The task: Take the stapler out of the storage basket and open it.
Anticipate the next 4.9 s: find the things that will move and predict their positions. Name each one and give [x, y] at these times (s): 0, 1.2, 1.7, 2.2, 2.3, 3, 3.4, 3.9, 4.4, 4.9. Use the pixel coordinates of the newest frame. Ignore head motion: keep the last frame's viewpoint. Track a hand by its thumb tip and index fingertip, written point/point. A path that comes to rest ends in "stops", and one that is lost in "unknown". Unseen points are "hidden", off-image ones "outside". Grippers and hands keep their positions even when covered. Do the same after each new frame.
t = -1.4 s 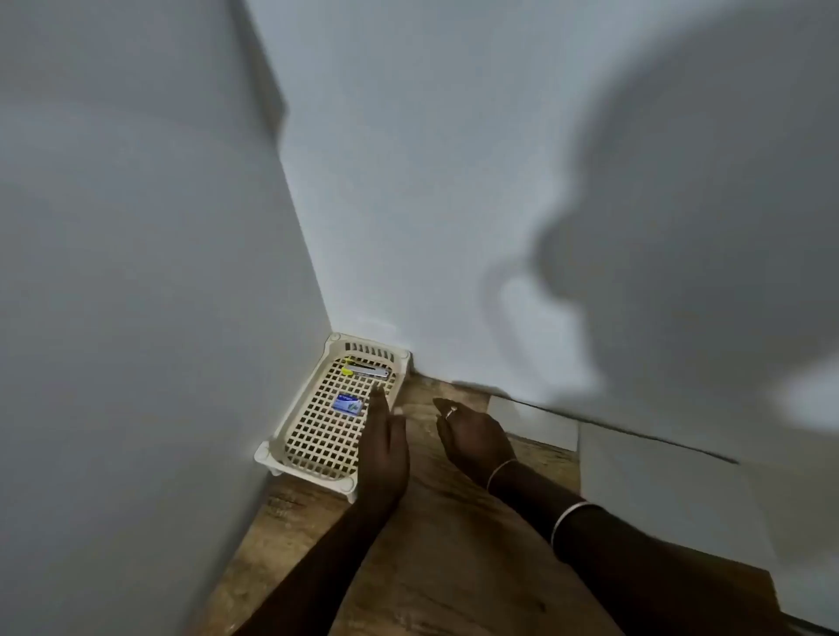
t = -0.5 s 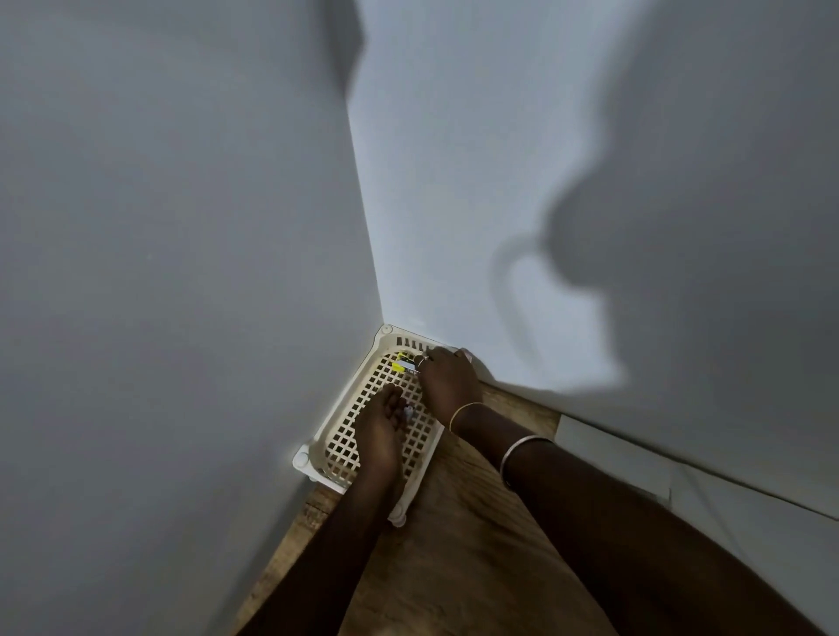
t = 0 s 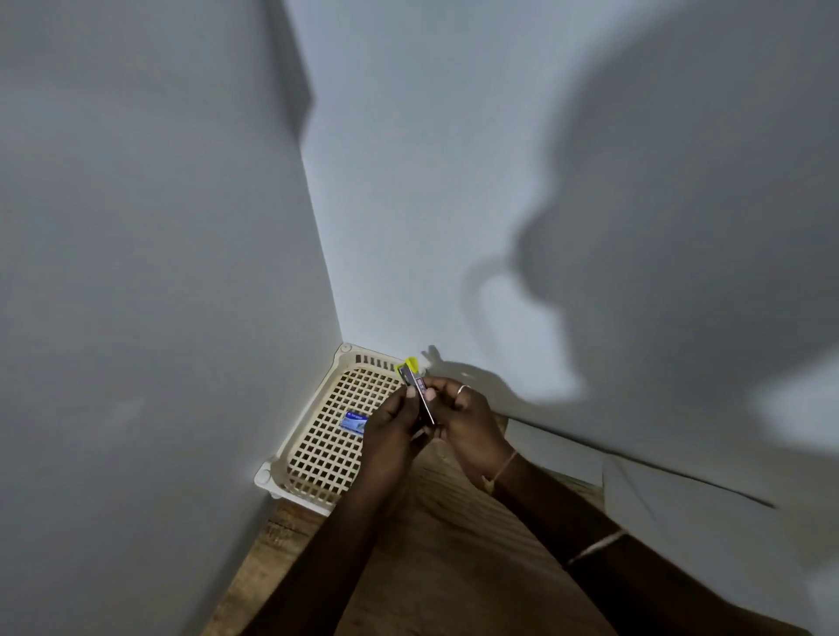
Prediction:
metal stapler with yellow tips: [417, 389] [686, 504] [653, 523] [638, 553] [638, 559] [613, 539] [586, 508] [604, 529] [603, 524] [642, 519]
left hand: [415, 392]/[428, 386] [629, 523]/[624, 491] [599, 503]/[608, 489] [591, 491]/[609, 489] [591, 494]/[614, 500] [560, 505]/[583, 496] [548, 470]/[564, 467] [554, 482]/[560, 460] [569, 521]/[557, 486] [594, 511]/[590, 491]
right hand: [424, 393]/[414, 386] [642, 460]/[618, 455] [623, 456]/[603, 450] [603, 455]/[601, 415] [598, 458]/[597, 425] [578, 498]/[603, 480] [591, 514]/[608, 512] [594, 530]/[622, 483] [616, 478]/[610, 475] [621, 452]/[601, 448]

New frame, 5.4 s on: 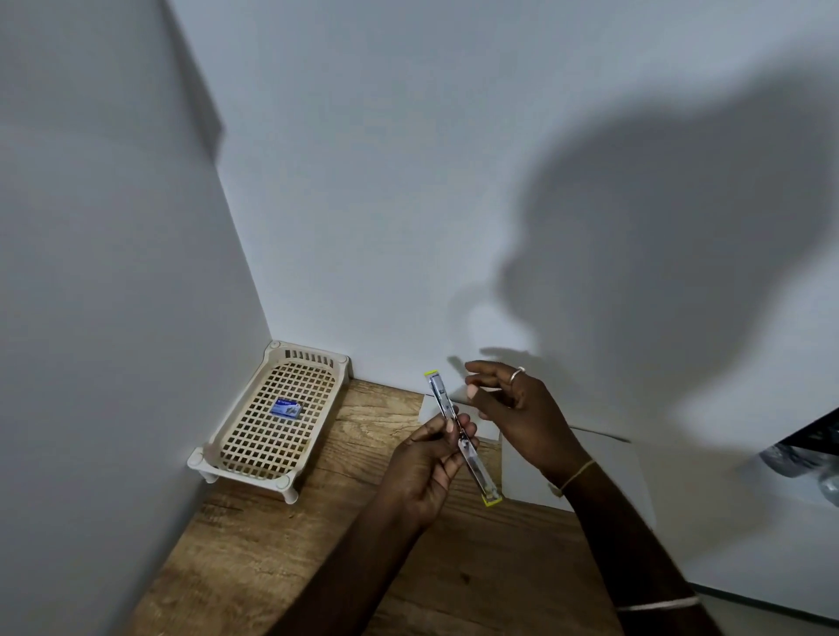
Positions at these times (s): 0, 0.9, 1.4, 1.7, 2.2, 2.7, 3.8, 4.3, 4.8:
metal stapler with yellow tips: [461, 437] [463, 447] [452, 434] [452, 436] [459, 439] [460, 446] [466, 468] [468, 477] [466, 482]
left hand: [463, 435]/[468, 419] [459, 443]/[464, 425] [450, 433]/[454, 421] [449, 432]/[456, 418] [455, 435]/[454, 423] [456, 440]/[457, 425] [460, 466]/[460, 446] [462, 474]/[465, 449] [464, 475]/[470, 456]
right hand: [470, 391]/[466, 367] [457, 415]/[454, 414] [464, 419]/[459, 423] [455, 418]/[454, 406] [458, 421]/[464, 403] [462, 428]/[455, 407] [466, 448]/[465, 427] [468, 455]/[468, 435] [470, 464]/[473, 447]

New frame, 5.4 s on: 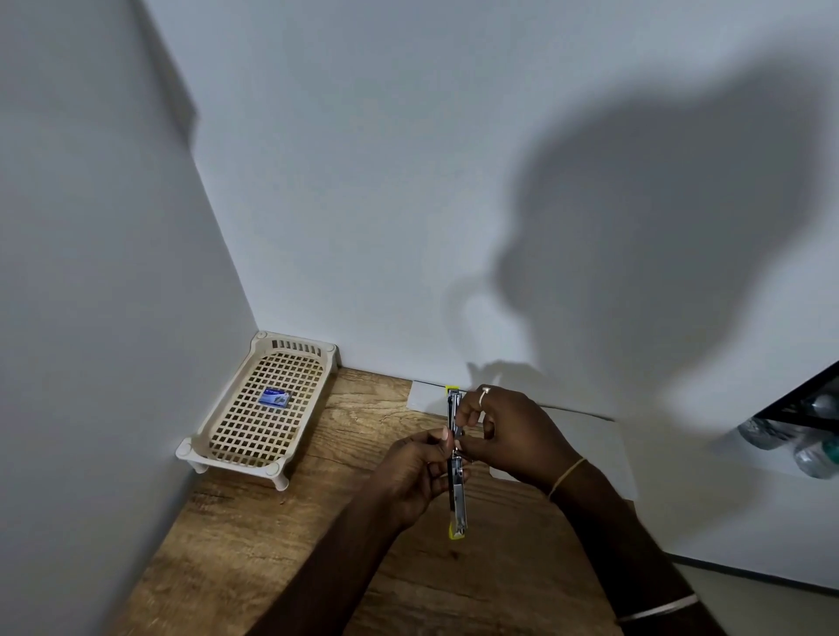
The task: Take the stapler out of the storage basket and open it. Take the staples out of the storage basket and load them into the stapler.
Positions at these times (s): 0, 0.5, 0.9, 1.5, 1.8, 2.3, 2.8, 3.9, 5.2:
metal stapler with yellow tips: [456, 460] [458, 461] [456, 465] [439, 503] [438, 519] [439, 524] [439, 526] [444, 533] hidden
left hand: [456, 449]/[461, 440] [458, 447]/[464, 440] [454, 446]/[463, 445] [436, 495]/[436, 487] [442, 527]/[441, 511] [435, 531]/[434, 517] [425, 530]/[419, 511] [415, 544]/[414, 516] [255, 408]/[253, 385]
right hand: [459, 444]/[461, 428] [472, 439]/[470, 439] [473, 433]/[478, 429] [475, 553]/[470, 503] [461, 548]/[461, 529] [467, 541]/[463, 532] [474, 532]/[471, 532] [514, 581]/[507, 574] [290, 399]/[294, 388]

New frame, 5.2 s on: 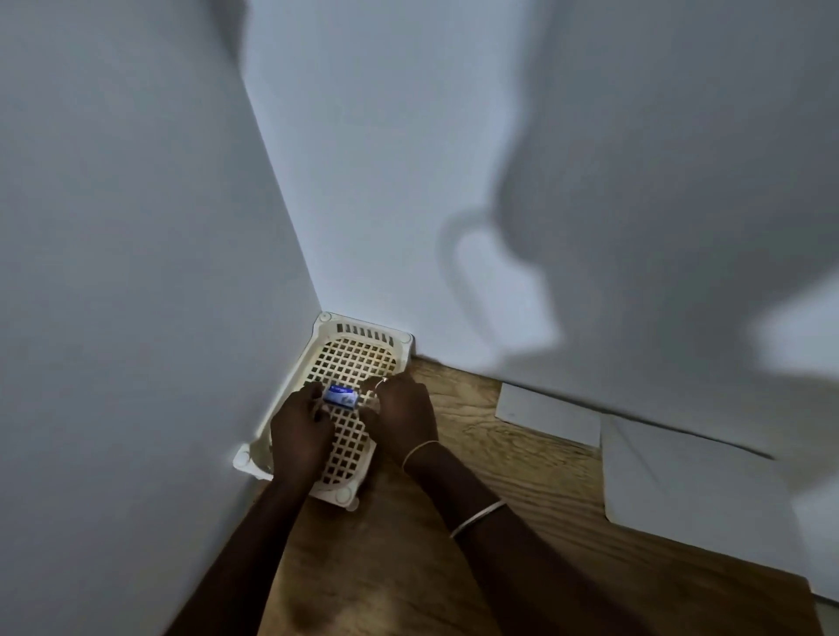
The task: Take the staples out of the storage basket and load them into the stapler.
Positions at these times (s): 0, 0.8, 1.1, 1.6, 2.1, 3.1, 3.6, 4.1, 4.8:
small blue staple box: [341, 395] [437, 421] [508, 466] [561, 491] [560, 504] [505, 536] [438, 611] [435, 622] hidden
left hand: [320, 413]/[318, 383] [432, 431]/[416, 409] [495, 465]/[478, 448] [537, 477]/[518, 446] [544, 501]/[530, 462] [515, 550]/[493, 511] [440, 601]/[421, 560] [448, 619]/[420, 577] [521, 542]/[527, 547]
right hand: [362, 407]/[367, 391] [444, 439]/[458, 408] [510, 491]/[536, 441] [580, 525]/[595, 494] [585, 523]/[573, 507] [526, 513]/[528, 514] [441, 577]/[444, 569] [434, 584]/[439, 568] [522, 541]/[529, 548]

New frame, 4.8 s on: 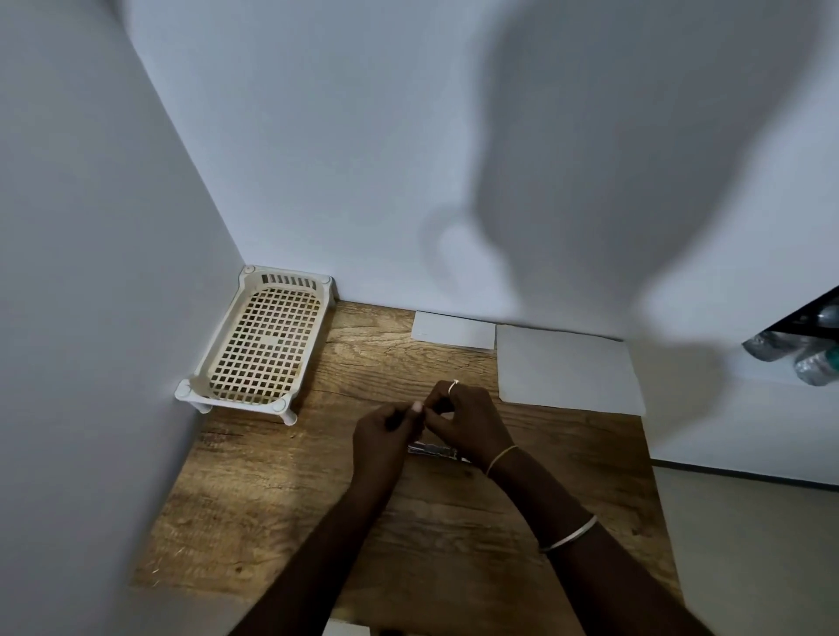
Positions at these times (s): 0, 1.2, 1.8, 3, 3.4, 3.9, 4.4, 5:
metal stapler with yellow tips: [440, 452] [440, 452] [440, 452] [440, 452] [440, 452] [440, 452] [440, 452] [423, 456]
thin strip of staples: [423, 410] [438, 435] hidden hidden hidden hidden hidden hidden
left hand: [419, 406]/[425, 411] [403, 427]/[403, 411] [382, 446]/[389, 423] [382, 442]/[390, 419] [384, 443]/[393, 420] [386, 446]/[398, 422] [385, 450]/[396, 424] [398, 462]/[400, 436]
right hand: [420, 407]/[427, 412] [440, 441]/[432, 431] [425, 449]/[420, 442] [421, 450]/[423, 443] [422, 445]/[425, 438] [421, 444]/[424, 438] [429, 455]/[428, 447] [447, 453]/[445, 448]

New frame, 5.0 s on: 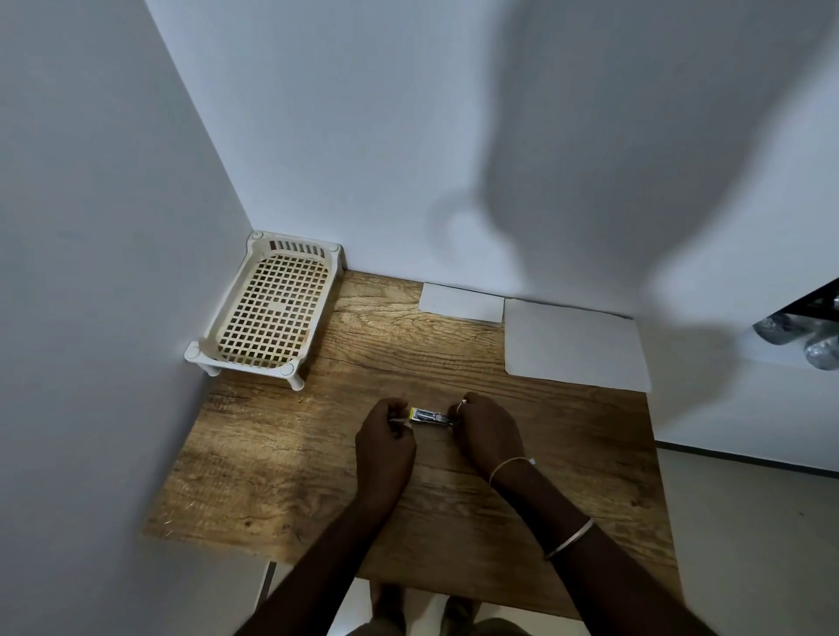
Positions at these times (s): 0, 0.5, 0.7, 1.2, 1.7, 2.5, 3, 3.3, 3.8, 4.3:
metal stapler with yellow tips: [431, 418] [433, 378] [432, 368] [433, 366] [430, 362] [450, 348] [458, 352] [453, 352] [475, 365] [486, 385]
left hand: [404, 427]/[407, 403] [428, 376]/[442, 370] [431, 368]/[444, 361] [434, 366]/[443, 357] [446, 366]/[454, 357] [428, 349]/[428, 340] [450, 354]/[458, 347] [448, 356]/[468, 349] [477, 374]/[466, 349] [492, 404]/[473, 364]
right hand: [452, 421]/[450, 417] [458, 391]/[446, 378] [462, 382]/[449, 369] [459, 372]/[450, 345] [455, 363]/[444, 356] [484, 371]/[501, 342] [483, 339]/[480, 321] [470, 364]/[465, 348] [478, 385]/[477, 366] [490, 402]/[492, 376]

